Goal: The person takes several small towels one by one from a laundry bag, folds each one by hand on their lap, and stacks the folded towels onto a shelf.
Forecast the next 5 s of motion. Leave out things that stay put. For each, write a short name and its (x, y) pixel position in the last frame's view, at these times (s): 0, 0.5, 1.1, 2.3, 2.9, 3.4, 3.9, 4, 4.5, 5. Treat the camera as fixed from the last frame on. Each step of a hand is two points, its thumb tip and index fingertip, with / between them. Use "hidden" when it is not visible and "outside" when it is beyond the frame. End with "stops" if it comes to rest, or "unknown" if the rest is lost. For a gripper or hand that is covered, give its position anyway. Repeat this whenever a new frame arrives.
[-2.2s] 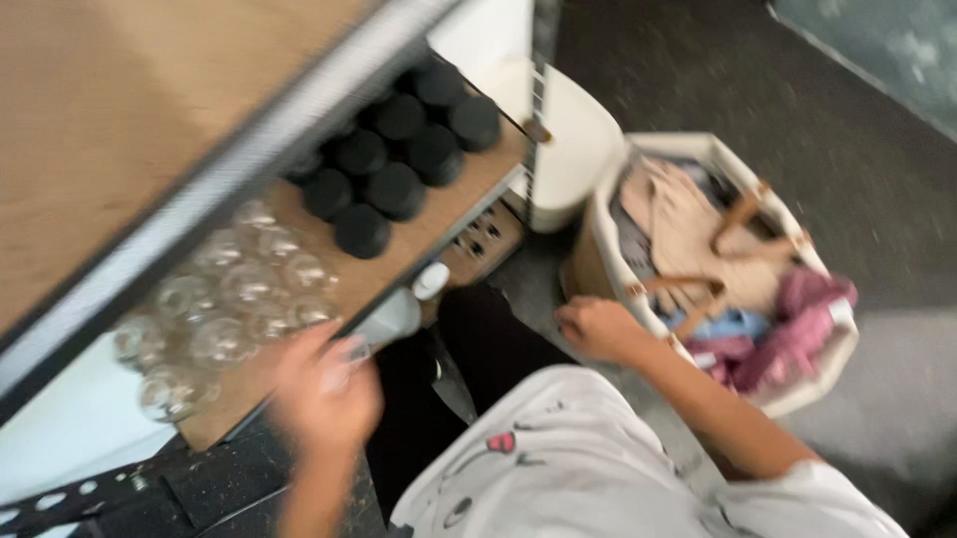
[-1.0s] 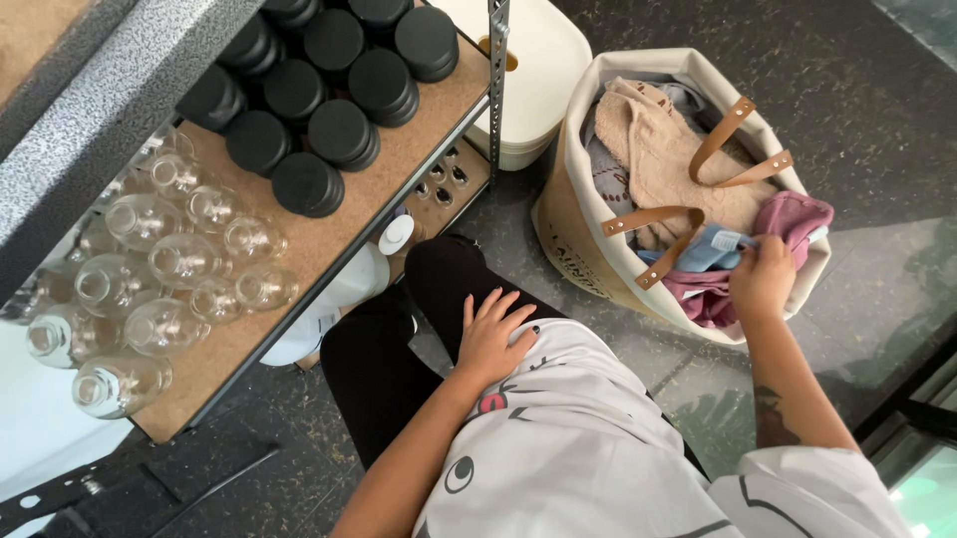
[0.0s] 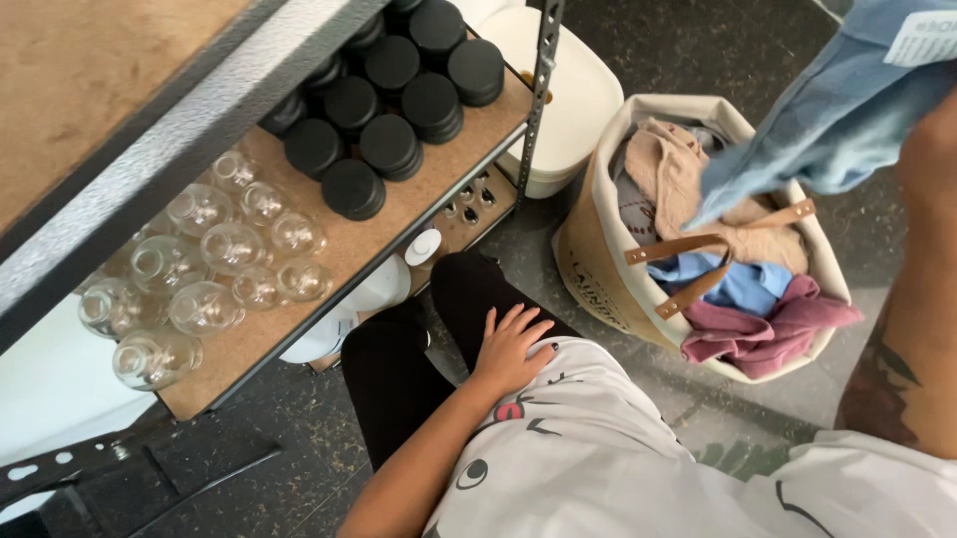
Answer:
pale blue towel with gold stripes: (837, 108) (572, 231) (392, 325) (215, 481) (294, 394) (366, 437) (423, 381) (431, 371) stops
left hand: (552, 347)/(553, 323) (496, 304)/(450, 252) (399, 396)/(369, 381) (210, 511)/(192, 514) (198, 425)/(177, 413) outside (350, 409)/(352, 415) (355, 391)/(359, 392) (366, 380)/(363, 376) (354, 376)/(354, 376)
right hand: (948, 96)/(924, 75) (755, 130)/(745, 118) (484, 190)/(472, 176) (494, 242)/(456, 251) (475, 189)/(452, 184) (580, 355)/(550, 366) (501, 282)/(496, 280) (492, 277)/(489, 271) (485, 275)/(485, 270) (481, 280)/(484, 277)

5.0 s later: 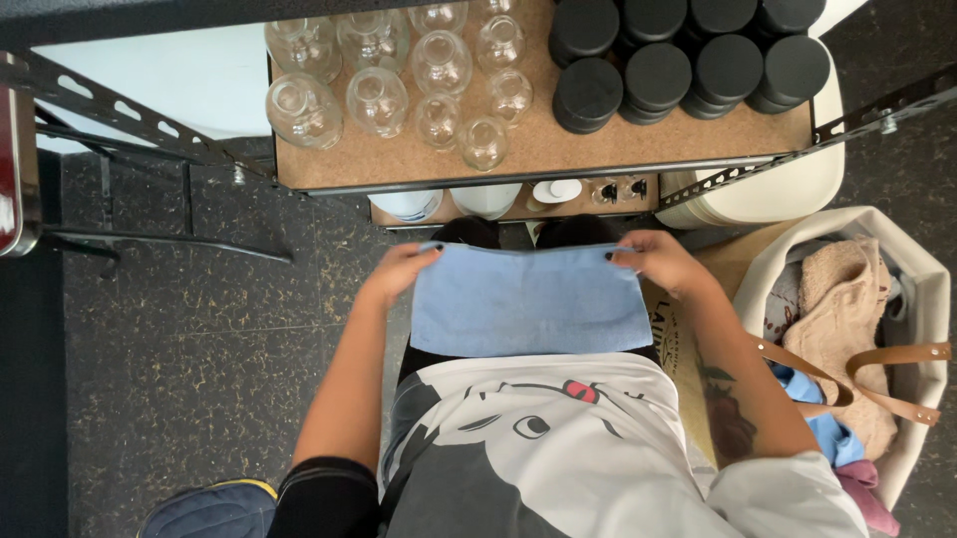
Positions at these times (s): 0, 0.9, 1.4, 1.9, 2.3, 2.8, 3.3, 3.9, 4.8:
pale blue towel with gold stripes: (529, 299) (540, 277) (529, 291) (528, 291) (527, 290) (526, 291) (529, 289) (530, 288) (574, 279)
left hand: (436, 253)/(429, 253) (384, 258)/(384, 258) (430, 240)/(424, 251) (425, 282)/(426, 305) (416, 271)/(416, 278) (450, 244)/(446, 256) (438, 261)/(438, 273) (436, 275)/(439, 289) (529, 305)/(523, 267)
right hand: (610, 258)/(612, 257) (717, 256)/(705, 260) (630, 236)/(626, 234) (634, 269)/(637, 278) (626, 266)/(640, 246) (611, 263)/(622, 244) (545, 288)/(549, 260) (543, 293)/(550, 265) (521, 283)/(518, 268)

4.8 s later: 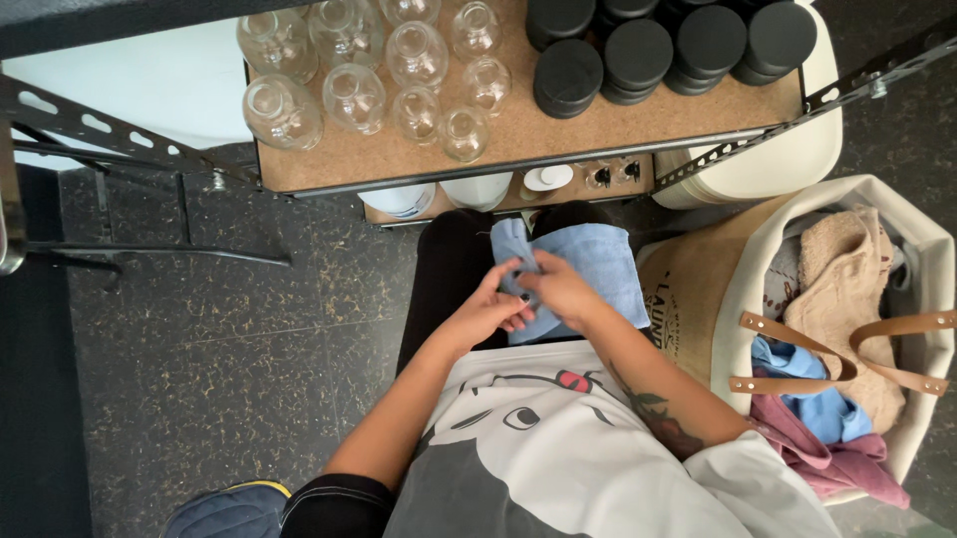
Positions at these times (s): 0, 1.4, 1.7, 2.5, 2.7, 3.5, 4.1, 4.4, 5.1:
pale blue towel with gold stripes: (568, 273) (585, 284) (584, 282) (585, 284) (585, 281) (513, 277) (495, 266) (542, 268) (498, 247)
left hand: (524, 302)/(517, 264) (542, 352)/(555, 308) (541, 351)/(554, 309) (546, 334)/(549, 299) (546, 320)/(543, 287) (505, 291)/(513, 275) (421, 267)/(454, 222) (475, 305)/(461, 209) (418, 273)/(388, 177)
right hand: (514, 280)/(511, 265) (622, 242)/(632, 229) (616, 269)/(637, 263) (613, 283)/(632, 274) (607, 282)/(618, 269) (544, 253)/(524, 242) (588, 230)/(582, 190) (610, 232)/(599, 198) (597, 226)/(583, 151)

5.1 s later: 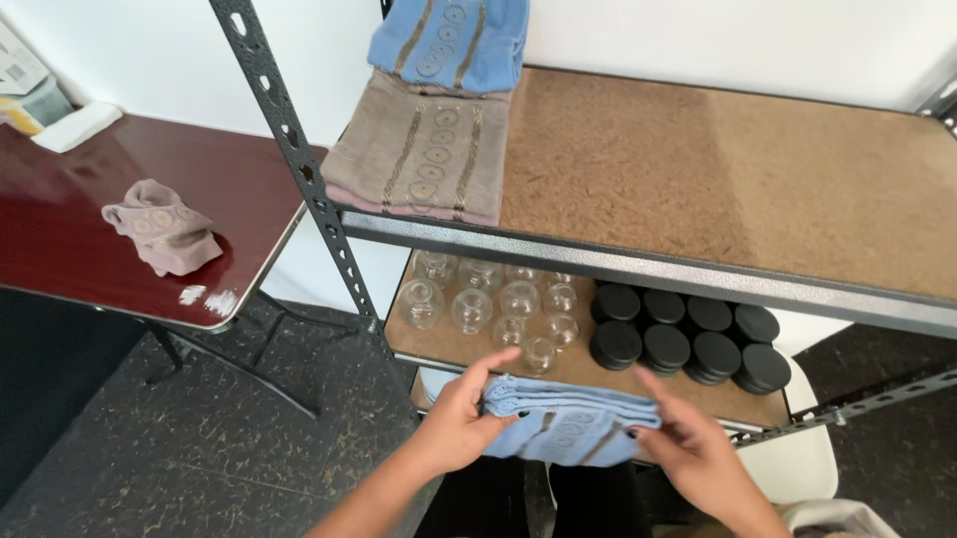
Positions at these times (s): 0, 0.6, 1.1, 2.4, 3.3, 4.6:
pale blue towel with gold stripes: (568, 423) (534, 259) (481, 82) (438, 153) (439, 159) hidden
left hand: (514, 418)/(519, 351) (437, 229)/(436, 137) outside (386, 86)/(364, 106) (443, 142)/(437, 100) (584, 220)/(612, 207)
right hand: (637, 435)/(633, 380) (667, 260)/(670, 240) (602, 35)/outside (474, 186)/(479, 146) (441, 149)/(451, 120) outside

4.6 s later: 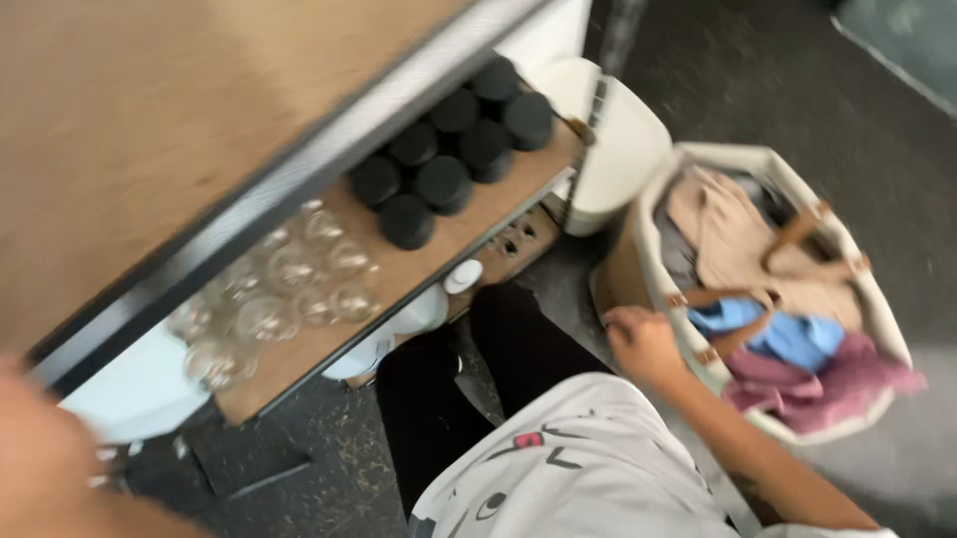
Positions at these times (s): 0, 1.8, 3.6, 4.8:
brighter blue towel with gold stripes: (773, 332) (861, 184) (608, 254) (436, 402)
left hand: (125, 229)/(129, 185) (607, 378)/(608, 375) (570, 469)/(577, 407) (428, 512)/(427, 488)
right hand: (608, 327)/(601, 321) outside (734, 11)/(718, 56) (464, 376)/(454, 359)

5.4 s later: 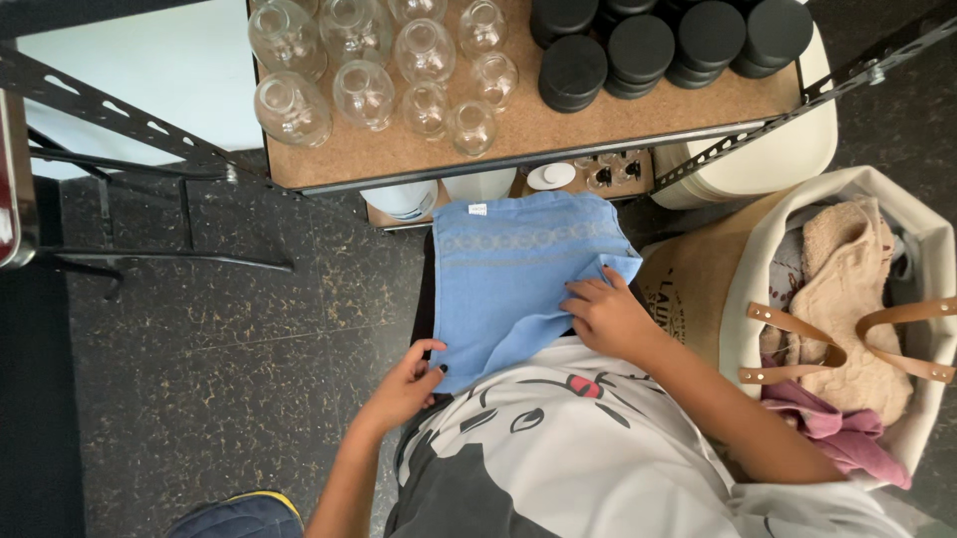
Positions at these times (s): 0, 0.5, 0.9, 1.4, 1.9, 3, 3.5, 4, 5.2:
brighter blue towel with gold stripes: (523, 284) (539, 291) (538, 291) (540, 292) (537, 287) (534, 296) (534, 290) (536, 262) (533, 250)
left hand: (436, 372)/(442, 350) (437, 379)/(448, 361) (433, 295)/(426, 284) (438, 278)/(434, 286) (463, 386)/(462, 370) (427, 387)/(421, 386) (425, 352)/(427, 353) (430, 233)/(434, 236) (444, 214)/(435, 217)
right hand: (575, 320)/(566, 309) (632, 371)/(624, 364) (612, 375)/(603, 364) (616, 370)/(607, 369) (629, 377)/(622, 360) (658, 375)/(657, 376) (642, 324)/(635, 330) (629, 215)/(629, 223) (608, 209)/(618, 209)

